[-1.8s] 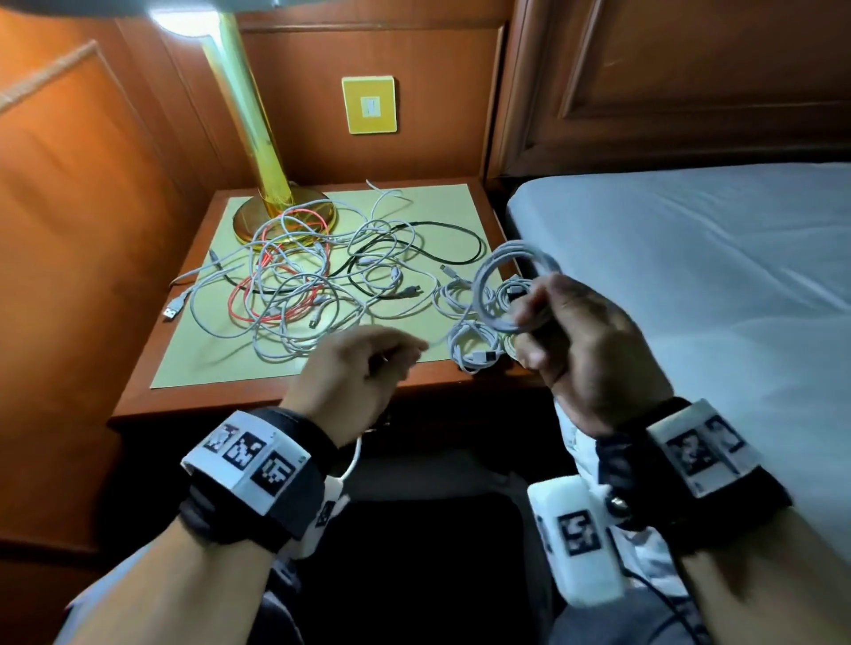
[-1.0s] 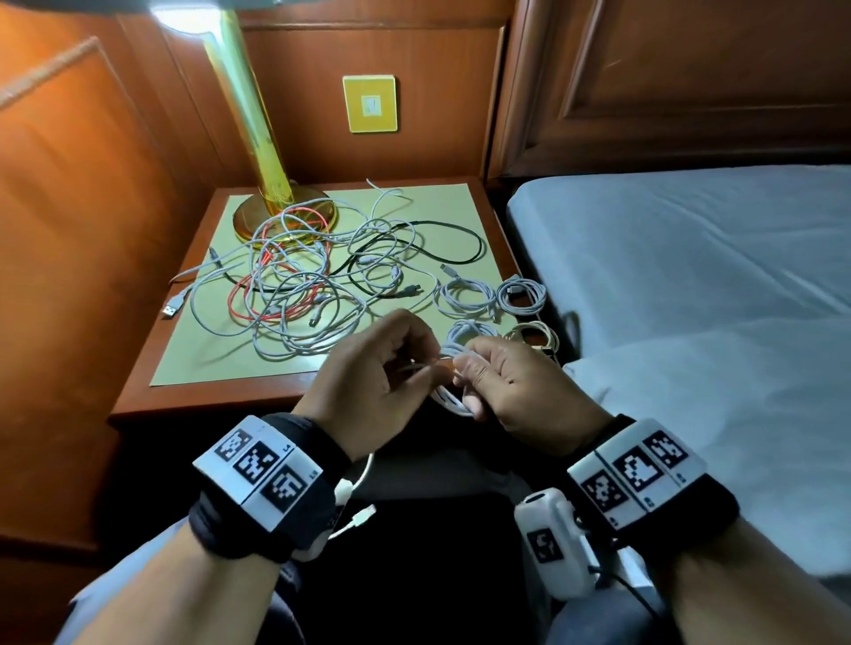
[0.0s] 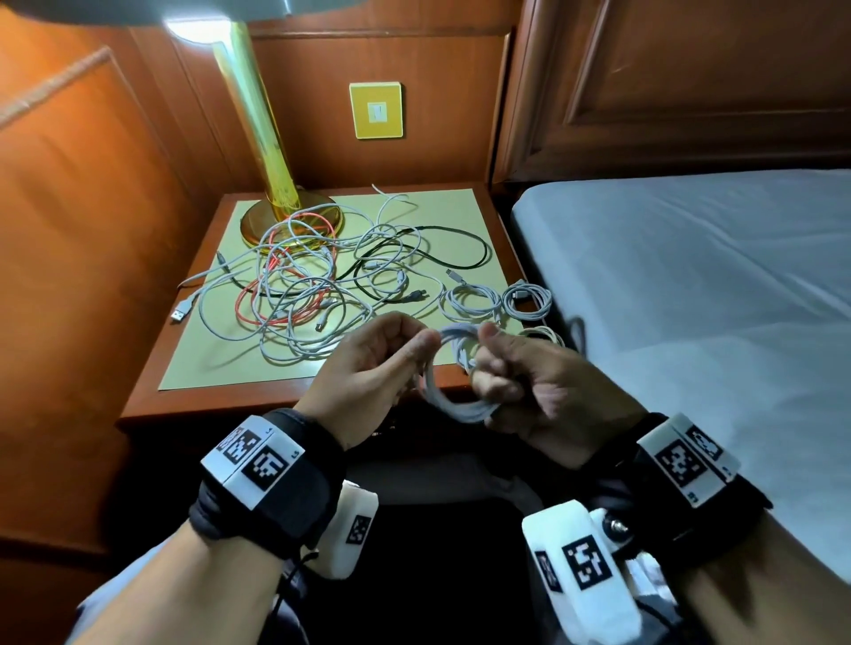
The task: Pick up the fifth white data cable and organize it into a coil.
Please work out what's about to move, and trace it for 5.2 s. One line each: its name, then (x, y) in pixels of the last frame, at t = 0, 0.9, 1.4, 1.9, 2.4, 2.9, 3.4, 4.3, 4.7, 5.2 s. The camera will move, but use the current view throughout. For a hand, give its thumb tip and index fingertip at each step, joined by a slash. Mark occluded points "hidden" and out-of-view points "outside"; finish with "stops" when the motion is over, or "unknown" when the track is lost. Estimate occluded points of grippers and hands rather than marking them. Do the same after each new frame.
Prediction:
white data cable: (460, 374) (464, 398) (470, 369) (492, 315) (478, 339) (487, 346) (488, 362) (487, 388) (437, 328) (424, 318)
left hand: (435, 335)/(429, 352) (459, 361)/(436, 353) (433, 335)/(449, 321) (449, 365)/(459, 367) (478, 407)/(496, 393) (450, 352)/(417, 284) (431, 366)/(457, 336) (469, 371)/(466, 380) (416, 323)/(422, 346) (404, 313)/(407, 340)
right hand: (494, 314)/(506, 360) (471, 344)/(488, 388) (500, 311)/(515, 359) (528, 295)/(524, 340) (511, 308)/(498, 353) (499, 307)/(502, 358) (488, 340)/(481, 359) (483, 334)/(509, 387) (525, 299)/(488, 326) (490, 320)/(484, 324)

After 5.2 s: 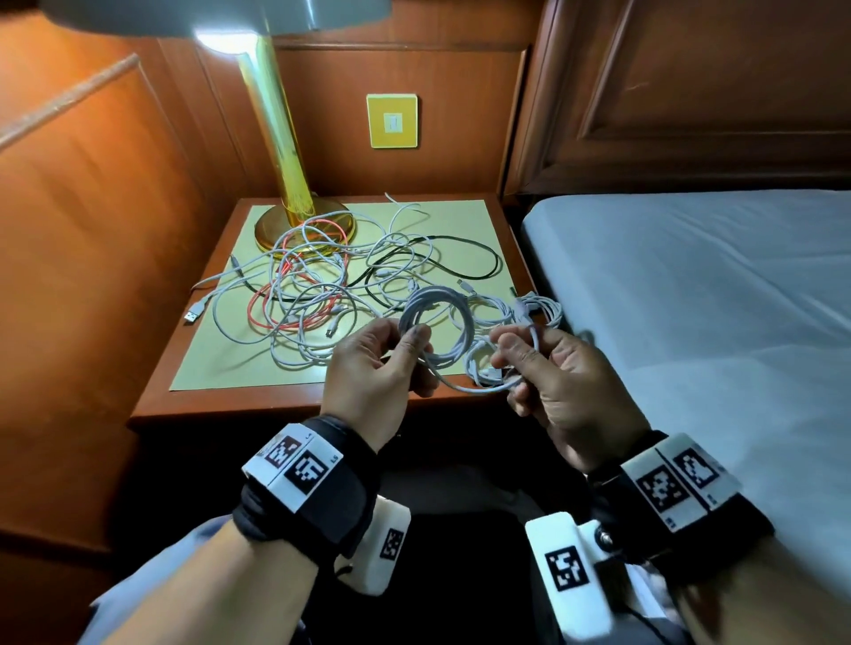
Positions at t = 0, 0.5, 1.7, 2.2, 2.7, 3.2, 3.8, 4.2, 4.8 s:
white data cable: (437, 328) (476, 347) (476, 360) (467, 364) (485, 382) (492, 407) (473, 379) (468, 380) (472, 388)
left hand: (417, 323)/(419, 350) (451, 341)/(457, 363) (456, 352)/(455, 367) (457, 357)/(460, 368) (463, 369)/(474, 365) (481, 387)/(485, 383) (454, 353)/(442, 348) (449, 355)/(440, 357) (458, 359)/(459, 350)
right hand: (503, 333)/(497, 337) (511, 343)/(498, 332) (494, 361)/(510, 332) (486, 377)/(482, 344) (526, 312)/(538, 323) (497, 348)/(514, 356) (476, 372)/(463, 369) (483, 371)/(477, 339) (491, 366)/(474, 366)

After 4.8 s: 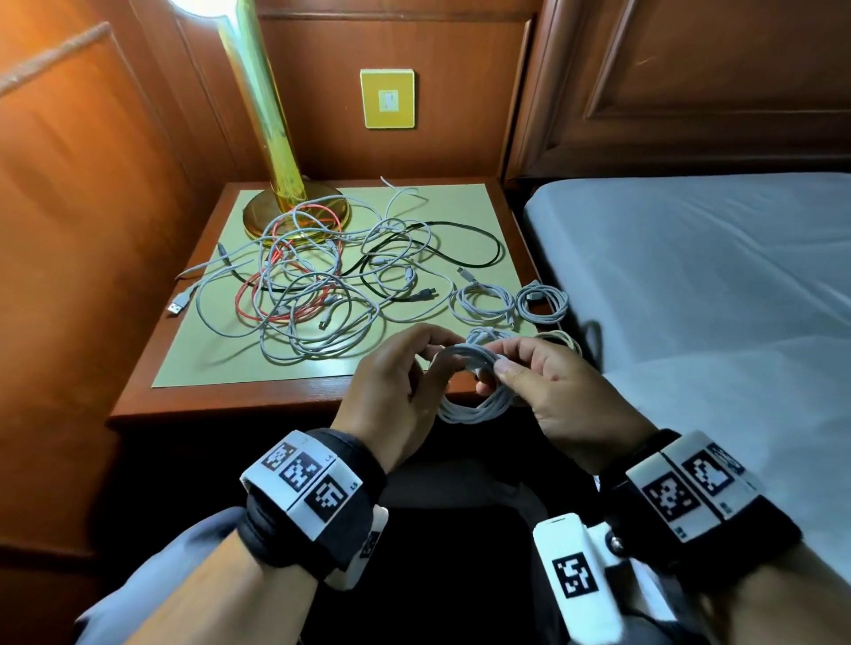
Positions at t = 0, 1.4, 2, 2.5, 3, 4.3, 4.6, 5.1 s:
white data cable: (475, 384) (489, 401) (489, 405) (497, 405) (507, 392) (497, 364) (471, 344) (476, 351)
left hand: (460, 354)/(461, 344) (476, 369)/(481, 364) (469, 376)/(453, 379) (487, 376)/(462, 391) (481, 371)/(461, 406) (464, 352)/(477, 357) (441, 340)/(446, 344) (455, 338)/(450, 330)
right hand: (495, 361)/(477, 361) (493, 350)/(488, 374) (481, 386)/(474, 360) (486, 369)/(468, 354) (509, 360)/(492, 336) (497, 336)/(517, 314) (491, 353)/(509, 316) (496, 344)/(512, 317)

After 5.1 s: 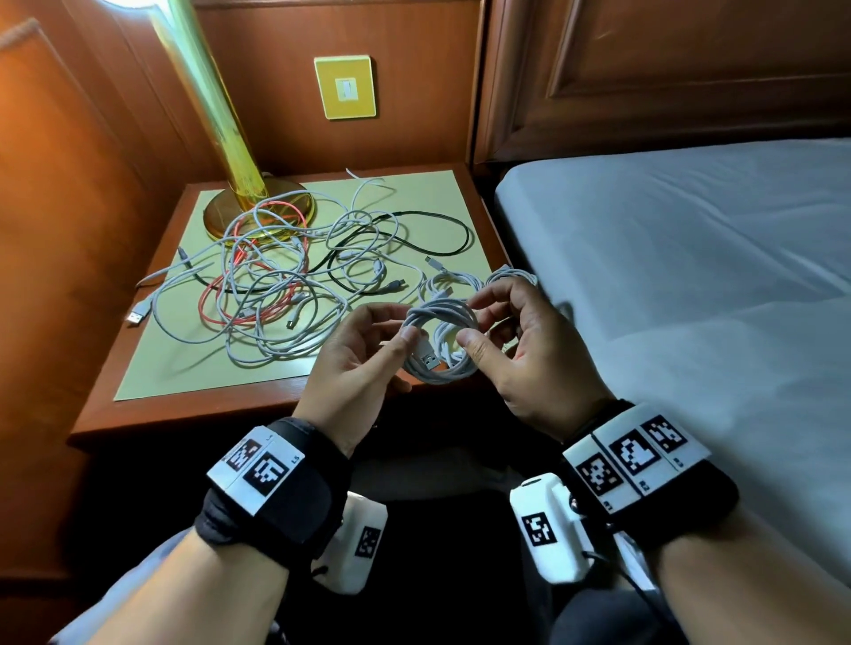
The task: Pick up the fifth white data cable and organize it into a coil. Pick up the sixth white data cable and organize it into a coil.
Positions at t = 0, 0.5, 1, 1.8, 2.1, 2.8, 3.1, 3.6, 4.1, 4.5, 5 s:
white data cable: (440, 340) (433, 303) (486, 242) (467, 244) stops
white data cable: hidden hidden hidden hidden hidden (271, 296) (271, 296) (247, 305) (210, 289) (180, 270) (109, 273)
left hand: (415, 329)/(412, 320) (411, 283)/(414, 287) (476, 238)/(476, 237) (468, 224)/(443, 232) (430, 205)/(418, 217) (269, 358)/(270, 360) (237, 338)/(238, 338) (215, 338)/(204, 335) (219, 331)/(178, 301) (196, 318)/(168, 295) (94, 318)/(110, 294)
right hand: (457, 332)/(471, 303) (525, 285)/(537, 280) (565, 260)/(574, 257) (551, 269)/(561, 261) (534, 286)/(542, 282) (309, 294)/(326, 295) (284, 320)/(312, 307) (262, 327)/(279, 330) (235, 287)/(245, 315) (183, 244)/(203, 273) (160, 294)/(168, 288)

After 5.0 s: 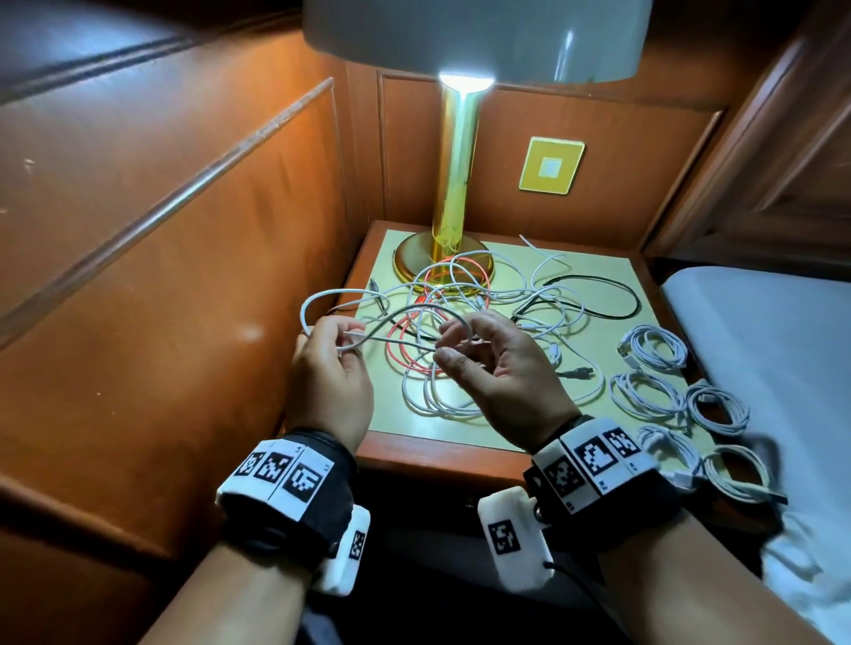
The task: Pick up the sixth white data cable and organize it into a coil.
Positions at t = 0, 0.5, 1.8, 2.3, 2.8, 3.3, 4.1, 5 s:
white data cable: (386, 317) (271, 302) (528, 488) outside (668, 474) (637, 377) (709, 452) (757, 501)
left hand: (343, 348)/(363, 330) (298, 332)/(324, 350) (482, 413)/(487, 464) outside/(702, 541) (597, 414)/(612, 462) (600, 365)/(593, 386) (734, 440)/(722, 438) (792, 458)/(722, 456)
right hand: (433, 350)/(442, 347) (356, 393)/(383, 331) (621, 567)/(618, 633) outside (842, 504)/outside outside/(840, 418) (769, 462)/(723, 465) (816, 531)/(757, 492)

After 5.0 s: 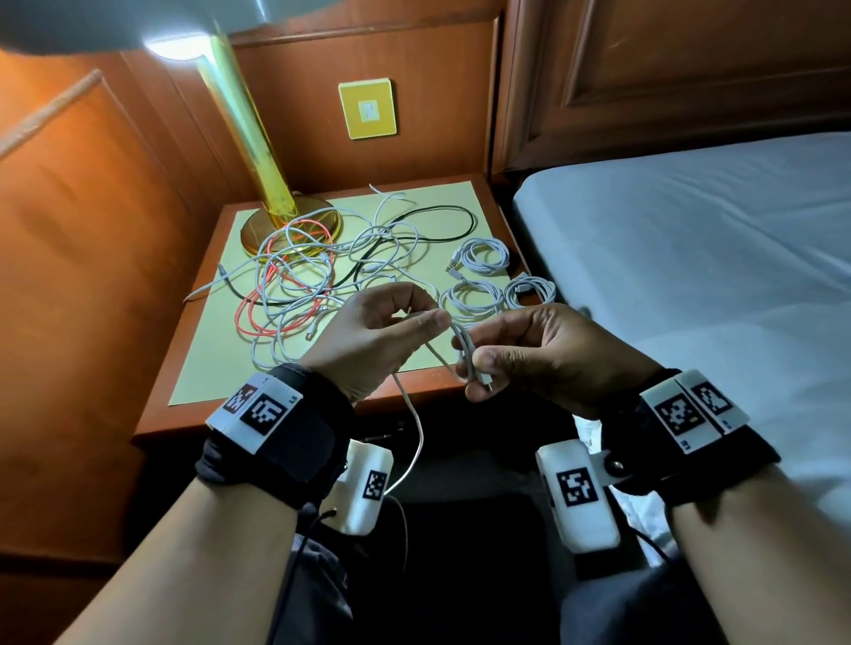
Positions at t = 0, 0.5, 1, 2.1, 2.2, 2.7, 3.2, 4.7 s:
white data cable: (439, 352) (453, 338) (463, 328) (452, 347) (452, 347) (451, 337) (455, 339) (452, 350)
left hand: (454, 312)/(435, 327) (439, 335)/(452, 325) (450, 310)/(455, 324) (445, 306)/(443, 330) (446, 308)/(447, 329) (432, 299)/(435, 319) (442, 303)/(443, 318) (438, 318)/(441, 326)
right hand: (476, 362)/(456, 347) (470, 363)/(472, 355) (467, 334)/(497, 333) (453, 335)/(474, 339) (457, 331)/(478, 338) (456, 348)/(473, 339) (463, 342)/(454, 323) (473, 333)/(469, 370)

